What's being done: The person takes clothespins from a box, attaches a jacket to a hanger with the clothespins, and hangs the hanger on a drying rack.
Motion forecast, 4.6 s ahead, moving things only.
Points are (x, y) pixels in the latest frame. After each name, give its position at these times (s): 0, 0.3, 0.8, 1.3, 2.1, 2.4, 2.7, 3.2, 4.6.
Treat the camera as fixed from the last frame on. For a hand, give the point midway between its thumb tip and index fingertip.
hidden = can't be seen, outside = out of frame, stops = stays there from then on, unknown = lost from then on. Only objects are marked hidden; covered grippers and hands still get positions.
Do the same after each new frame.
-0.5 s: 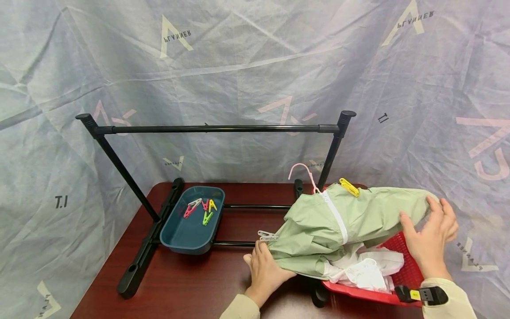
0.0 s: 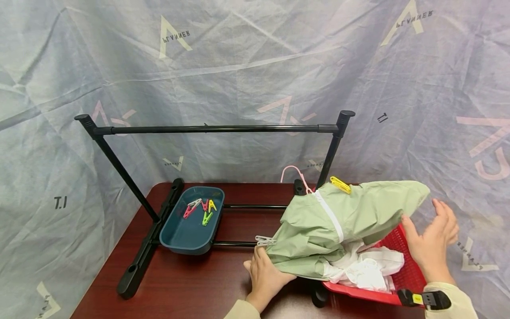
right hand: (422, 209) (417, 212) (401, 220) (386, 233) (367, 256) (364, 262) (361, 264) (358, 264) (356, 269)

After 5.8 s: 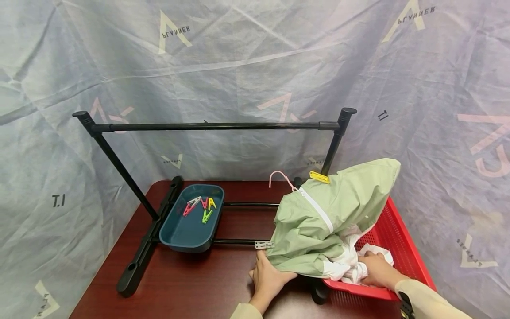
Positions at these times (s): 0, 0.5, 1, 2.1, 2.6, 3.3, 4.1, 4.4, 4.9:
green and white jacket clipped to a pink hanger: (333, 223) (333, 223) (333, 222) (332, 218) (333, 218) (332, 217) (327, 219) (325, 219) (319, 218)
left hand: (284, 264) (284, 264) (284, 265) (283, 261) (283, 261) (281, 260) (275, 261) (271, 262) (266, 261)
right hand: (358, 276) (362, 269) (365, 266) (367, 252) (370, 250) (375, 245) (375, 243) (373, 243) (368, 242)

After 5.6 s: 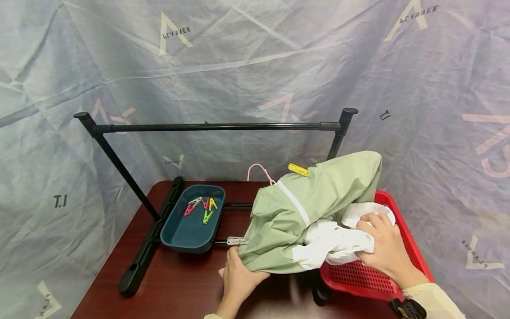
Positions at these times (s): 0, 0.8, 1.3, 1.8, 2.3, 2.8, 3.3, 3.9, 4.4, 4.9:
green and white jacket clipped to a pink hanger: (311, 217) (296, 216) (289, 215) (283, 217) (273, 217) (260, 218) (252, 217) (249, 216) (251, 217) (252, 220)
left hand: (257, 261) (242, 259) (235, 256) (227, 256) (216, 257) (205, 259) (198, 258) (193, 256) stops
right hand: (360, 239) (346, 239) (341, 239) (334, 241) (323, 246) (311, 249) (300, 253) (287, 261) (283, 266) (279, 266)

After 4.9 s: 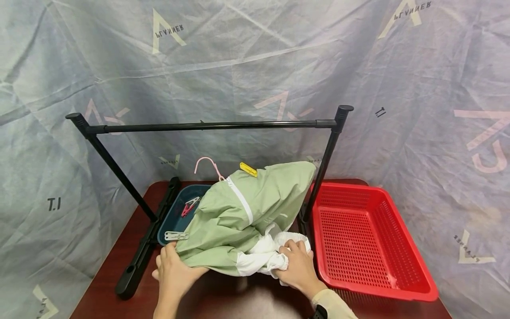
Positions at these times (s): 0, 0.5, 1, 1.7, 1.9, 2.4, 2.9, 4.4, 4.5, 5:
right hand: (278, 265) (277, 266) (276, 267) (275, 267) (275, 264) (272, 263) (270, 267) (283, 254) (284, 250) (294, 232)

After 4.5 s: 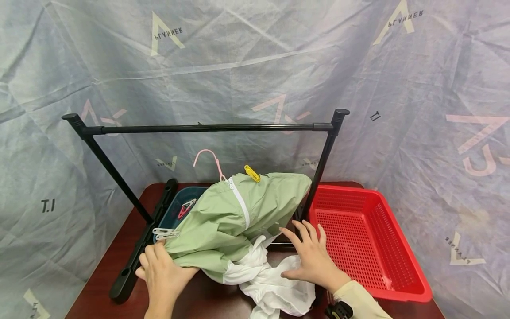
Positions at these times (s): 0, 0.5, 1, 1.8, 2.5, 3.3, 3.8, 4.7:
green and white jacket clipped to a pink hanger: (245, 224) (245, 225) (246, 228) (249, 232) (253, 234) stops
right hand: (282, 253) (292, 233) (298, 219) (300, 211) (303, 207) (299, 211) (298, 211) (298, 216)

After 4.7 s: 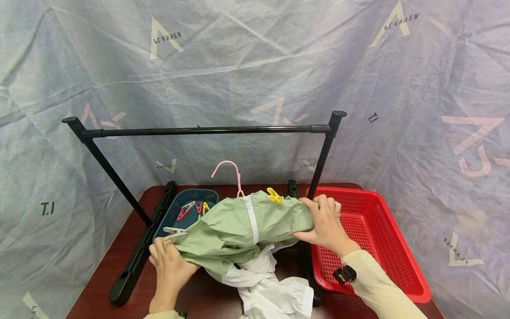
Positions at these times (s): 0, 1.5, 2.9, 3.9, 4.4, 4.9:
green and white jacket clipped to a pink hanger: (253, 239) (251, 239) (252, 237) (253, 233) (255, 229) (256, 225)
left hand: (189, 253) (187, 237) (187, 231) (189, 223) (189, 219) (186, 216)
right hand: (297, 217) (300, 209) (300, 206) (302, 199) (306, 196) (310, 193)

